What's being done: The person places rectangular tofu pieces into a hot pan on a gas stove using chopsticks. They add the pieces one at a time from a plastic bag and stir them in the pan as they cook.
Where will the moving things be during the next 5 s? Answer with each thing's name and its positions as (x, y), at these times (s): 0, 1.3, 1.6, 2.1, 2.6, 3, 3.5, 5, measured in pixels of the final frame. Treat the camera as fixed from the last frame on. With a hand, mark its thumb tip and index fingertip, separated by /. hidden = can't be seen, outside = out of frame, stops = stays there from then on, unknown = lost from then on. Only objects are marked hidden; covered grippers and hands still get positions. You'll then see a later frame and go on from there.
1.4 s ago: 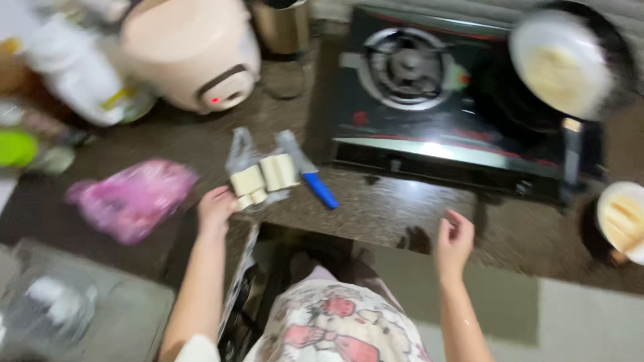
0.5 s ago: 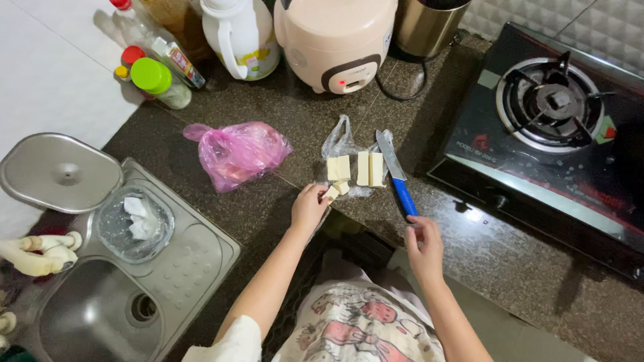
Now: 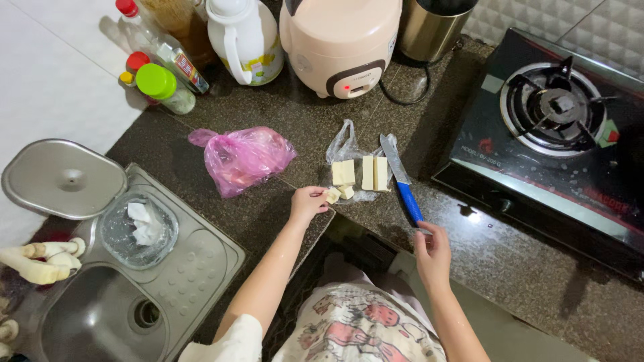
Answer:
small rectangular tofu piece: (334, 193) (341, 175) stops
small rectangular tofu piece: (331, 198) (338, 179) stops
left hand: (326, 195)/(327, 191) (232, 271)/(224, 268) (282, 288)/(277, 282) (327, 283)/(323, 274) (325, 289)/(317, 281) (326, 319)/(319, 307) (284, 356)/(280, 339) outside
right hand: (416, 235)/(418, 226) (284, 341)/(280, 334) (361, 342)/(361, 336) (577, 318)/(568, 310) (640, 256)/outside (507, 334)/(517, 327) outside outside

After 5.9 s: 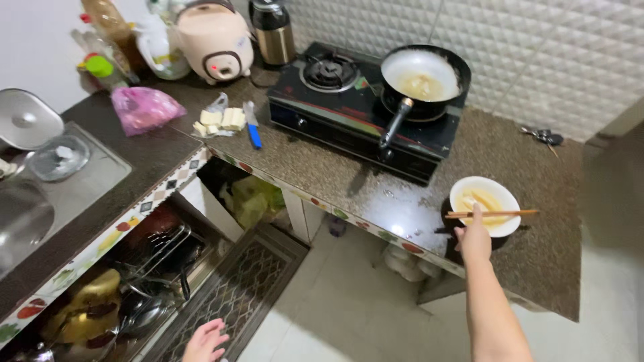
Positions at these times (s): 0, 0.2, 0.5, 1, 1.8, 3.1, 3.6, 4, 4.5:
pair of wooden chopsticks: (492, 213) (493, 207) (492, 212) (561, 306) (522, 316) (519, 325) (510, 323) (507, 322) (504, 319)
left hand: (221, 323)/(222, 313) (210, 328)/(212, 321) (229, 333)/(232, 326) (316, 284)/(320, 275) (361, 197)/(366, 194) (386, 134)/(391, 143) (383, 139)/(388, 147) (381, 144)/(384, 153) (378, 157)/(381, 160)
right hand: (453, 227)/(470, 200) (449, 222)/(457, 204) (456, 218)/(461, 212) (579, 338)/(580, 333) outside outside/(540, 359) outside/(536, 350) outside/(540, 355) outside

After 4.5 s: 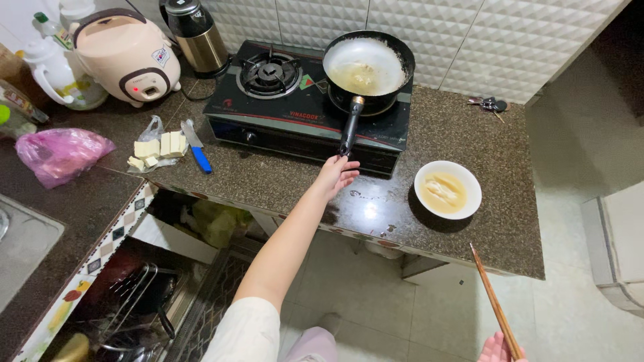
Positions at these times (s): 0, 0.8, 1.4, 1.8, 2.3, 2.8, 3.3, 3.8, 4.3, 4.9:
pair of wooden chopsticks: (494, 300) (488, 243) (455, 133) (429, 88) (428, 82) (431, 82) (393, 90) (395, 91) (411, 90) (412, 91)
left hand: (344, 156)/(347, 157) (298, 206)/(304, 202) (289, 212)/(294, 207) (274, 230)/(277, 225) (268, 233)/(272, 229) unknown
right hand: (541, 349)/(529, 332) (517, 287)/(518, 279) (487, 153)/(488, 146) (453, 93)/(453, 89) (440, 88)/(442, 79) (448, 94)/(449, 83) (409, 112)/(402, 102) (411, 107)/(409, 97) (436, 87)/(433, 91) (437, 88)/(434, 91)

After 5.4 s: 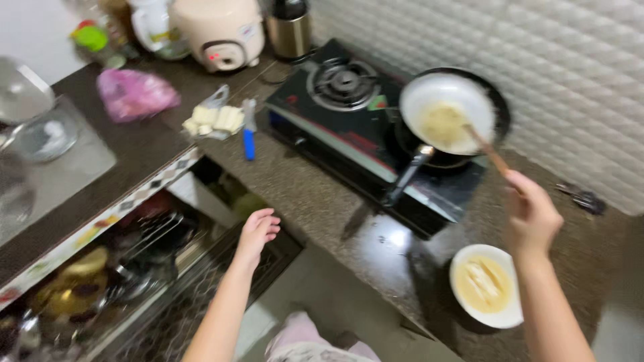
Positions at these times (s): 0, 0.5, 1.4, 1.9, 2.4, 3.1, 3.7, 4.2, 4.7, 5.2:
pair of wooden chopsticks: (493, 156) (401, 158) (282, 160) (277, 165) (276, 172) (262, 172) (278, 174) (395, 179) (485, 163) (495, 171)
small rectangular tofu piece: (205, 129) (205, 129) hidden hidden (218, 153) (221, 138) (251, 139) (379, 125) (458, 136) (454, 134)
small rectangular tofu piece: (202, 131) (202, 131) hidden hidden hidden (197, 128) (217, 115) (264, 100) (260, 127) (271, 127)
left hand: (268, 218)/(271, 211) (199, 155)/(200, 149) (209, 146)/(211, 146) (211, 144)/(213, 143) (207, 144)/(210, 142) (207, 136)/(207, 123) (218, 125)/(222, 112) (258, 100)/(266, 94) (257, 126)/(262, 122) (268, 127)/(273, 123)

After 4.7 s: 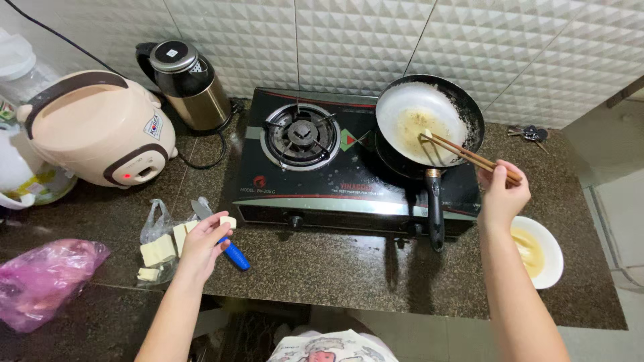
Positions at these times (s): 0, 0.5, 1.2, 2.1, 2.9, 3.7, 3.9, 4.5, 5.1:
pair of wooden chopsticks: (473, 158) (500, 171) (416, 263) (469, 185) (460, 172) (298, 259) (284, 268) (266, 282) (277, 272)
small rectangular tofu piece: (228, 222) (248, 221) (325, 209) (426, 146) (418, 139) (409, 142) stops
small rectangular tofu piece: (149, 273) (149, 273) (149, 273) (149, 273) (149, 273) (149, 273) (151, 269) (142, 280) (179, 274)
small rectangular tofu piece: (147, 277) (147, 277) (147, 277) (147, 277) (147, 277) (147, 277) (151, 275) (136, 288) (160, 288)
left hand: (226, 225)/(227, 214) (245, 225)/(246, 215) (314, 218)/(320, 208) (292, 207)/(294, 194) (250, 238)/(251, 230) (159, 280)/(138, 273) (170, 273)/(144, 263) (155, 280)/(141, 272) (175, 290)/(170, 259)
right hand: (501, 167)/(500, 164) (537, 191)/(535, 186) (471, 293)/(466, 283) (486, 205)/(488, 201) (474, 186)/(476, 179) (321, 281)/(321, 274) (307, 289)/(307, 281) (301, 292)/(299, 285) (321, 275)/(316, 267)

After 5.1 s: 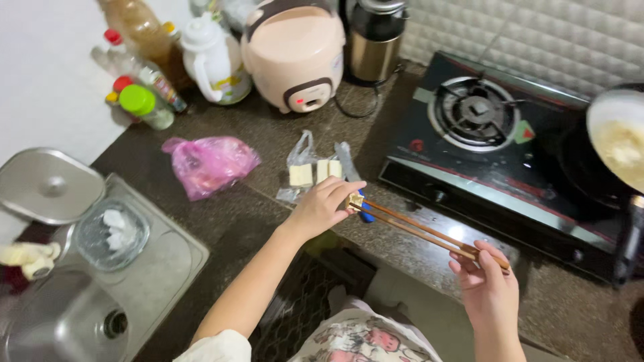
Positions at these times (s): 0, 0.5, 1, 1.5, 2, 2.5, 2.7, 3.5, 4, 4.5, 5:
pair of wooden chopsticks: (431, 234) (500, 250) outside outside outside outside outside (622, 280) outside outside outside
small rectangular tofu piece: (356, 200) (454, 197) (629, 190) outside outside stops
small rectangular tofu piece: (352, 205) (465, 202) (467, 171) (364, 183) (364, 188) (374, 186) (424, 185) (562, 215) outside outside outside
left hand: (350, 213)/(361, 183) (454, 210)/(474, 176) (468, 180)/(459, 153) (365, 181)/(359, 172) (365, 186)/(363, 179) (383, 191)/(376, 175) (431, 200)/(426, 166) (561, 238)/(622, 193) (435, 191)/(429, 159) (348, 196)/(343, 183) (342, 195)/(337, 183)
right hand: (485, 253)/(478, 244) (557, 286)/(549, 278) outside outside outside outside outside outside outside outside outside

